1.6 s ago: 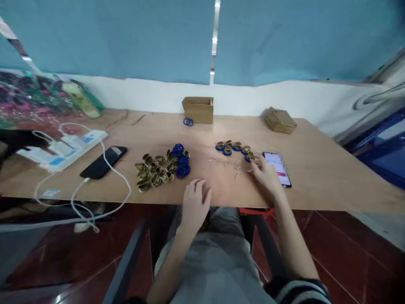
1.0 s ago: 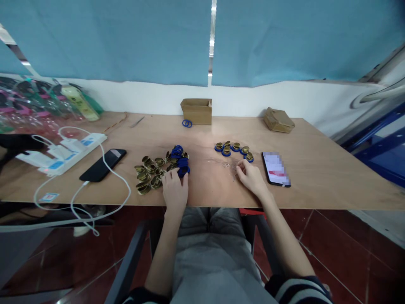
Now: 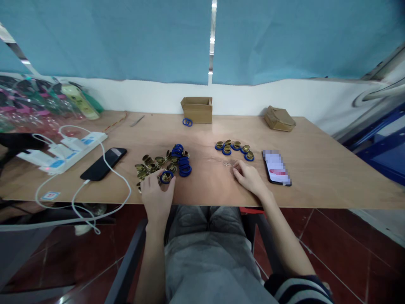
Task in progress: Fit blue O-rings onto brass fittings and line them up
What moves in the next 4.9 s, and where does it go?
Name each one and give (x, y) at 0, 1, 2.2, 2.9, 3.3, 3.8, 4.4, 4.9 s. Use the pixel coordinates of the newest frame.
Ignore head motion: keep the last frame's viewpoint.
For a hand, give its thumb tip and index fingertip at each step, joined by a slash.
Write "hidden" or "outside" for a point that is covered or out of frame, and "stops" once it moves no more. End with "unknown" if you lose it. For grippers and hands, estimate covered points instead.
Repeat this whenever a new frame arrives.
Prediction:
blue O-ring: (166, 177) (179, 183) (213, 182) (207, 183) stops
brass fitting: (166, 177) (177, 183) (214, 182) (209, 186) (210, 187) (207, 184) stops
left hand: (173, 177)/(164, 171) (182, 185)/(180, 180) (214, 188)/(213, 175) (204, 182)/(209, 182) (206, 184)/(210, 185) (203, 182)/(206, 177) (207, 187)/(207, 175) (211, 189)/(204, 182)
right hand: (234, 169)/(233, 169) (235, 170)/(233, 170) (215, 180)/(217, 184) (213, 180)/(211, 176) (213, 183)/(209, 184) (213, 182)/(207, 175) stops

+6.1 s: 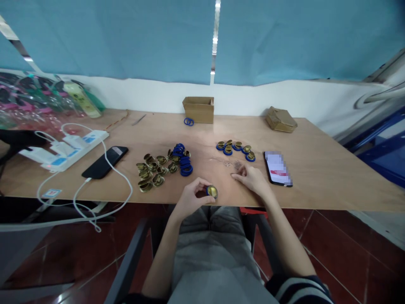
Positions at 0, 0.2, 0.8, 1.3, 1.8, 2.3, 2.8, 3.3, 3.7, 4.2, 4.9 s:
blue O-ring: (210, 191) (210, 190) (210, 193) (207, 188) (208, 189) (206, 189) (208, 194) (210, 195) (204, 193) (202, 189) (203, 188)
brass fitting: (213, 192) (212, 191) (212, 193) (208, 187) (210, 190) (210, 190) (210, 194) (212, 196) (206, 194) (202, 191) (203, 188)
left hand: (215, 200)/(210, 188) (215, 199)/(210, 186) (217, 202)/(217, 187) (209, 192)/(212, 183) (213, 196)/(209, 186) (212, 195)/(210, 187) (215, 205)/(211, 192) (215, 208)/(215, 189) (200, 195)/(211, 187) (197, 190)/(205, 186) (201, 189)/(208, 186)
right hand: (232, 175)/(239, 174) (233, 175)/(239, 175) (234, 174)/(241, 177) (238, 170)/(242, 176) (212, 181)/(214, 186) (212, 189)/(212, 189) (214, 199)/(216, 199) (217, 200)/(218, 205) (209, 199)/(210, 201) (208, 196)/(205, 198) (209, 194)/(206, 197)

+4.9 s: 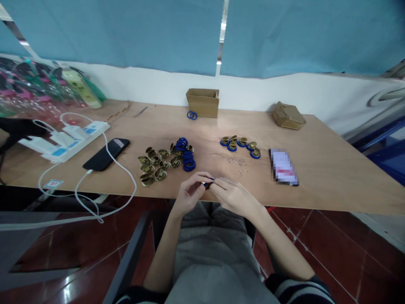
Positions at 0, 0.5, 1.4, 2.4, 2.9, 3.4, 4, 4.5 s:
blue O-ring: (207, 184) (207, 182) (208, 182) (212, 184) (210, 184) (230, 163) (243, 148) (244, 149)
brass fitting: (207, 185) (208, 183) (209, 184) (209, 184) (214, 182) (231, 162) (244, 145) (245, 146)
left hand: (205, 185)/(212, 182) (205, 183)/(210, 179) (207, 183)/(211, 179) (212, 189)/(213, 182) (216, 189)/(217, 174) (216, 186)/(219, 178) (214, 185)/(218, 184) (178, 161)/(179, 157)
right hand: (213, 190)/(209, 193) (212, 187)/(211, 186) (213, 179)/(220, 180) (217, 185)/(218, 187) (217, 185)/(220, 182) (233, 162)/(233, 163) (245, 143)/(246, 142) (212, 181)/(216, 185)

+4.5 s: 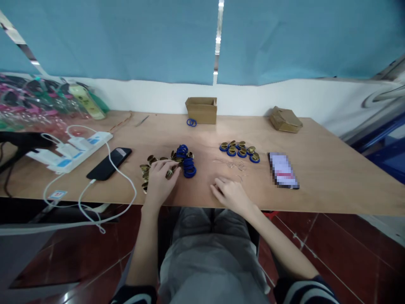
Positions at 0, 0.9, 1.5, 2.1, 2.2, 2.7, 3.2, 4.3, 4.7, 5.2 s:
blue O-ring: hidden (179, 164) (174, 168) (203, 176) (212, 179) (222, 187) stops
brass fitting: (170, 172) (168, 171) (171, 172) (203, 176) (206, 178) (221, 188) stops
left hand: (179, 168)/(179, 164) (172, 167)/(173, 166) (177, 169)/(175, 165) (201, 178)/(203, 177) (208, 180)/(212, 179) (217, 188)/(221, 185) (214, 187)/(216, 185) (217, 192)/(218, 188) stops
right hand: (213, 187)/(216, 190) (212, 186)/(214, 189) (212, 186)/(214, 188) (210, 179)/(210, 183) (213, 177)/(212, 178) (225, 187)/(218, 179) (227, 187)/(220, 178) (225, 187)/(220, 180) (223, 191)/(220, 183) (222, 191)/(217, 185)

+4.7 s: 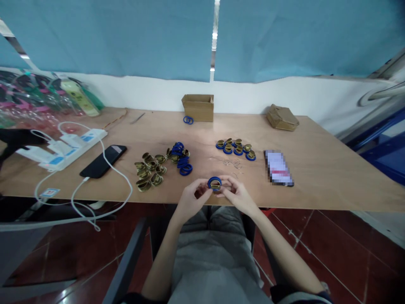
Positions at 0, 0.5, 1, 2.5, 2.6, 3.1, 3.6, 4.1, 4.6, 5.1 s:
right hand: (218, 188)/(215, 181) (218, 188)/(212, 182) (219, 185)/(212, 183) (216, 189)/(215, 183) (215, 191)/(214, 184) (237, 175)/(238, 176) (235, 176)/(238, 172) (236, 178)/(229, 175) (233, 179)/(232, 178) (228, 178)/(233, 178)

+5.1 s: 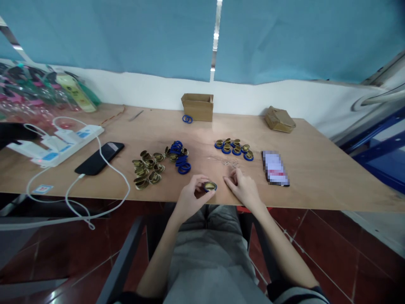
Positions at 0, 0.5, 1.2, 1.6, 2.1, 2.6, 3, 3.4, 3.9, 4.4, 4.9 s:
brass fitting: (209, 185) (210, 185) (209, 185) (210, 186) (208, 187) (211, 189) (211, 189) (211, 190) (211, 191) stops
left hand: (212, 192)/(207, 180) (212, 192)/(207, 180) (211, 192)/(207, 180) (212, 193)/(207, 180) (213, 196)/(204, 178) (213, 198)/(207, 181) (214, 198)/(207, 182) stops
right hand: (225, 178)/(230, 178) (227, 178)/(231, 179) (227, 179)/(232, 182) (230, 178)/(236, 183) (229, 180)/(231, 186) (220, 185)/(219, 189) (218, 187)/(217, 191) (216, 189)/(216, 192) (214, 190)/(215, 193) (213, 191)/(216, 195) (212, 192)/(217, 196)

